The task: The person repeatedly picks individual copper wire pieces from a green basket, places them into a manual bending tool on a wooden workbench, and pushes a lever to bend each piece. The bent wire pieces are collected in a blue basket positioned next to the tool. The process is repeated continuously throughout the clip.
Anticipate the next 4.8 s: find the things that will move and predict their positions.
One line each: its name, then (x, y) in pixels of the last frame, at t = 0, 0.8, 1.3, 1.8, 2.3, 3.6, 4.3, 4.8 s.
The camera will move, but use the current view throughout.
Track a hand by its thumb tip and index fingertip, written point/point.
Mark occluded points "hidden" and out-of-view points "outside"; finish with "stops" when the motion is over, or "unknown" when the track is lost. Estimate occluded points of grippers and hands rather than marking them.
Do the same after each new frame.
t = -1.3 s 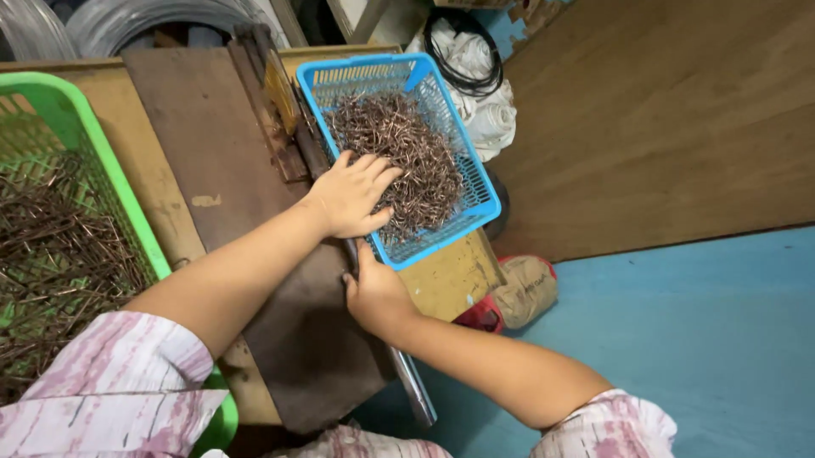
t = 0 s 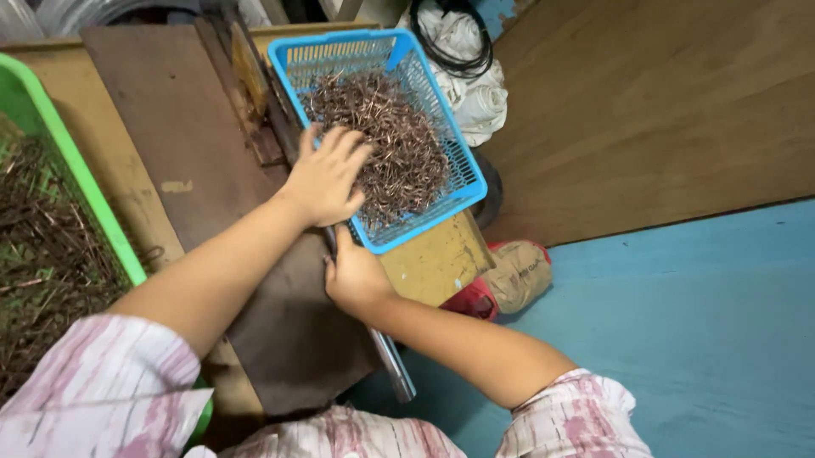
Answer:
metal bending tool lever: (331, 237) (323, 219) (326, 225) (353, 226) (321, 222) (325, 230) (334, 198) (338, 196)
single copper wire piece: hidden hidden (246, 117) (266, 155) (283, 176) hidden hidden hidden
left hand: (353, 190)/(362, 151) (235, 116)/(225, 112) (241, 118)/(242, 111) (253, 165)/(246, 159) (268, 196)/(261, 187) unknown
right hand: (327, 260)/(335, 232) (330, 266)/(330, 208) (332, 272)/(332, 210) (349, 259)/(345, 181) (332, 275)/(334, 213) (327, 275)/(335, 214) (339, 247)/(344, 192) (343, 246)/(347, 191)

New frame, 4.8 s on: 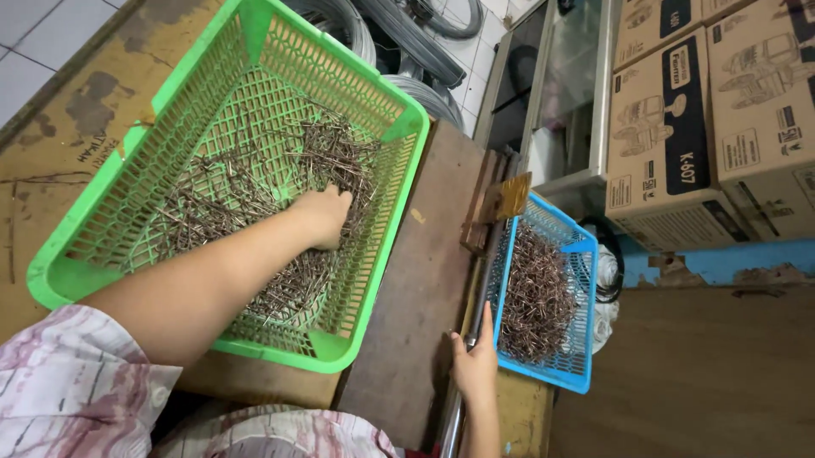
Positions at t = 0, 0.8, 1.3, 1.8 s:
handful of copper wire pieces: hidden (328, 163) (336, 180) (345, 176)
left hand: (330, 244)/(341, 208) (355, 194)/(360, 182) (346, 188)/(347, 191) (354, 177)/(357, 172)

